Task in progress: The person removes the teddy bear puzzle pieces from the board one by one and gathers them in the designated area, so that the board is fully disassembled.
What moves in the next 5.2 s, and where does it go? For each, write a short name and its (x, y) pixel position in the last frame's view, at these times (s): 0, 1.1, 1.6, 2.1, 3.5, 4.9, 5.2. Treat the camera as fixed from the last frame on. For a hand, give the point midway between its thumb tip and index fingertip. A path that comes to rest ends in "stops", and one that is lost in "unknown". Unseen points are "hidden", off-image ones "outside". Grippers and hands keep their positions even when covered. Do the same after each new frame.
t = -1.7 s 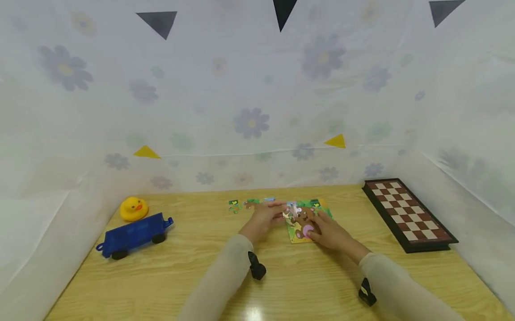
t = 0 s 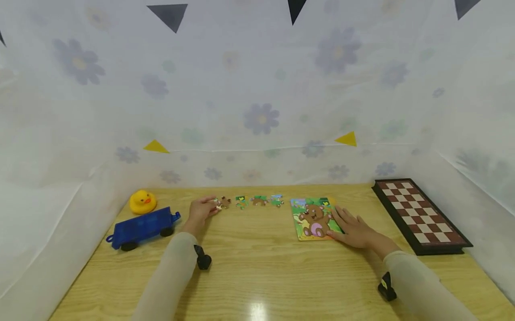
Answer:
left hand: (218, 200) (229, 194) (268, 193) (297, 203) (315, 206) (316, 209) (321, 213)

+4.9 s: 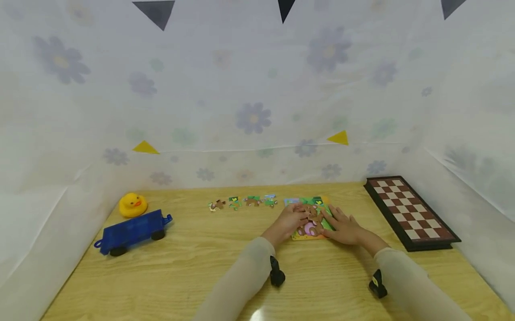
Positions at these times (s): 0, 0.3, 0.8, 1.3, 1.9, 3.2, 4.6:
brown bear face puzzle piece: (311, 214) (312, 214) (313, 214) (313, 215) (300, 219) (203, 214) hidden
left hand: (310, 208) (314, 212) (314, 213) (316, 212) (297, 213) (203, 209) (210, 206)

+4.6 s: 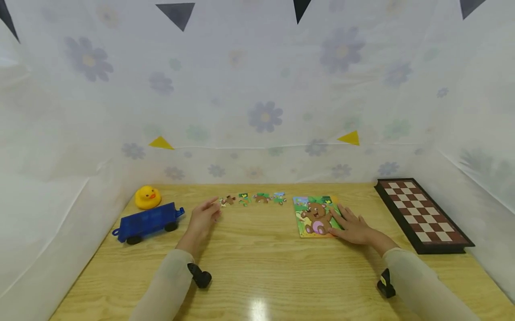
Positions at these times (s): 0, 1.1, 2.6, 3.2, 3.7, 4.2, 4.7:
left hand: (221, 201) (289, 199) (329, 211) (327, 213) (328, 208) stops

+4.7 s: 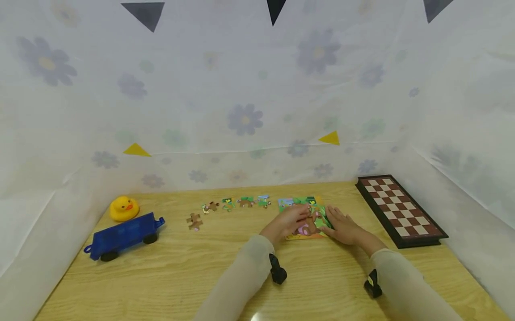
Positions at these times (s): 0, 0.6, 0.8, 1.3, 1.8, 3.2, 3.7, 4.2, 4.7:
green and brown puzzle piece: (318, 212) (318, 213) (318, 213) (318, 214) (319, 216) (251, 219) (262, 218) stops
left hand: (311, 206) (315, 214) (315, 216) (314, 214) (314, 216) (246, 218) (259, 216) (261, 215) (265, 215)

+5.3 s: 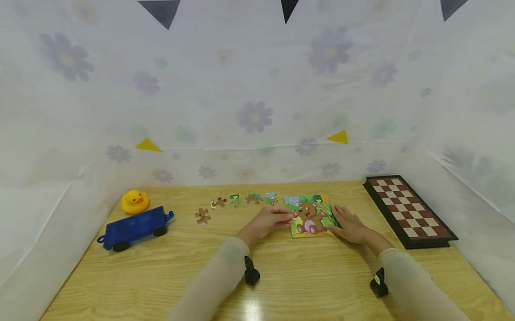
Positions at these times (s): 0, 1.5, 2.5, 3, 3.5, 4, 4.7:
left hand: (294, 215) (300, 217) (300, 221) (302, 226) (302, 230) stops

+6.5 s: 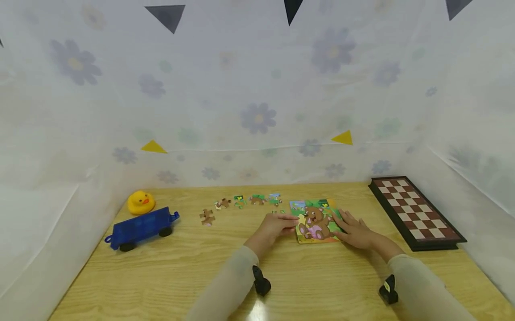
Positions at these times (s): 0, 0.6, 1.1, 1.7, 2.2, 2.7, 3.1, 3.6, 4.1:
yellow and pink corner puzzle piece: (303, 227) (271, 218) (260, 217) stops
left hand: (301, 221) (269, 213) (257, 212) (255, 211) (265, 206) (297, 219) (316, 230) (318, 229) (320, 226)

